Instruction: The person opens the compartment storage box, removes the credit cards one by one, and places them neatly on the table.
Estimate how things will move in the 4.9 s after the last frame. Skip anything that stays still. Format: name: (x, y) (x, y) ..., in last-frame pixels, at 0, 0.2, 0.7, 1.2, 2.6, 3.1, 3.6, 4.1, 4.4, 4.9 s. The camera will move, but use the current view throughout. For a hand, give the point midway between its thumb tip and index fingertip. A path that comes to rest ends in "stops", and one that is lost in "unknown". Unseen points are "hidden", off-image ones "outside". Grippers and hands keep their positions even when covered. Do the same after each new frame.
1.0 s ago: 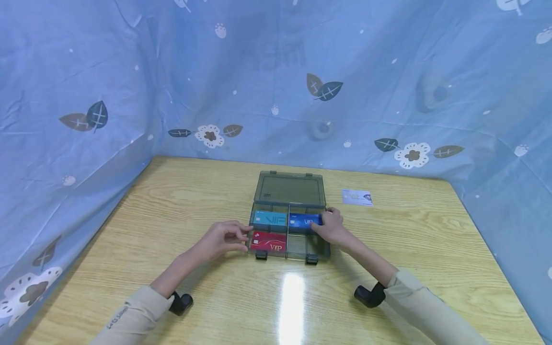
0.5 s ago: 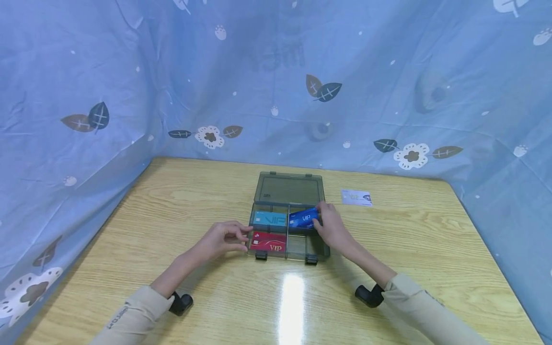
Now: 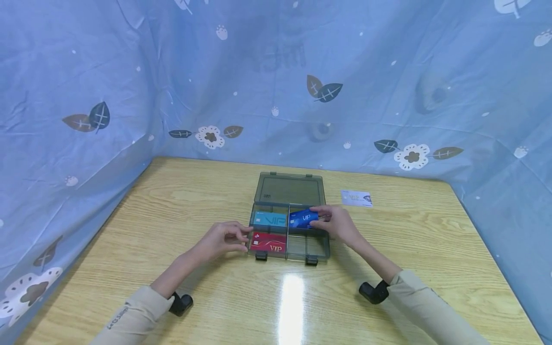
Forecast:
dark blue VIP card: (304, 218) (305, 216) (307, 217) (311, 216) (334, 223) (347, 225) (356, 226) (363, 229) (367, 229) (368, 225)
right hand: (313, 218) (315, 217) (319, 216) (324, 215) (346, 222) (360, 225) (370, 225) (377, 229) (381, 230) (382, 225)

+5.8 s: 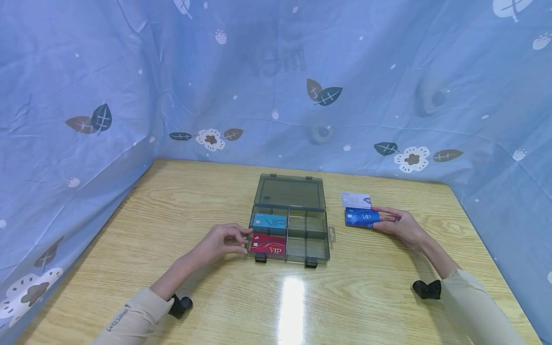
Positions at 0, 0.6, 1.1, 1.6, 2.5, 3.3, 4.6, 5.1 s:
right hand: (375, 217) (374, 219) (373, 220) (373, 220) (374, 219) (377, 217) (357, 229) (335, 237)

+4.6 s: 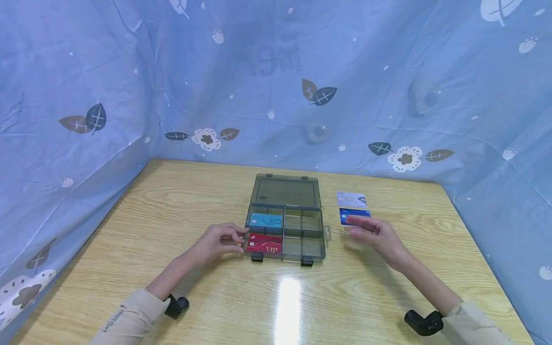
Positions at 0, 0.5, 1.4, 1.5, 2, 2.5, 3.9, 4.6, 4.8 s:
right hand: (352, 227) (331, 236) (295, 242) (291, 242) (280, 241) (277, 246) (273, 243) (271, 237) (267, 239)

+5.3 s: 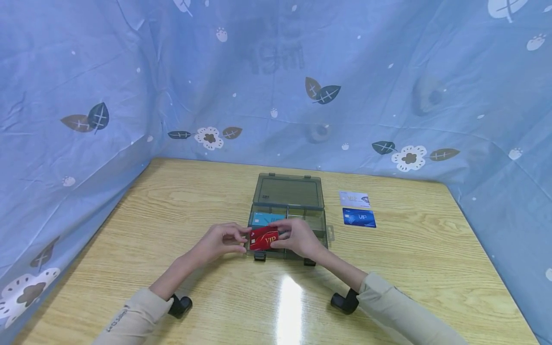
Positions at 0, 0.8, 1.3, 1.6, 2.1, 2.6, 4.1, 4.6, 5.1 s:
red VIP card: (265, 238) (279, 239) (292, 242) (302, 244) (314, 247) (329, 248) (375, 250) (375, 251) (370, 245)
right hand: (270, 237) (290, 236) (304, 242) (315, 245) (328, 248) (343, 247) (391, 250) (388, 250) (384, 243)

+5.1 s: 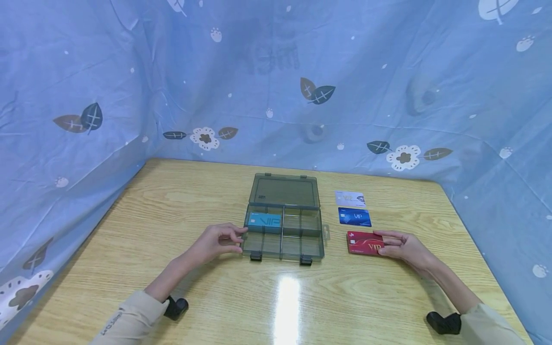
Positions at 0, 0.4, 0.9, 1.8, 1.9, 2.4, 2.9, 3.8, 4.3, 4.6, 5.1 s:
right hand: (379, 242) (376, 240) (373, 238) (371, 241) stops

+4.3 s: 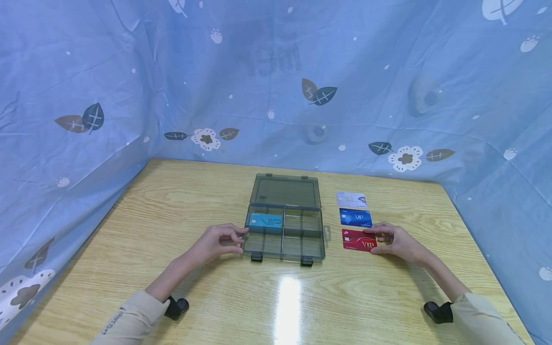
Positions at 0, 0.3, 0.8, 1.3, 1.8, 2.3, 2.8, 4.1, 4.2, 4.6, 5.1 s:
right hand: (370, 242) (369, 242) (370, 242) (381, 229) (356, 226) (320, 223) (288, 219) (276, 227) (276, 228) (272, 225) (267, 212)

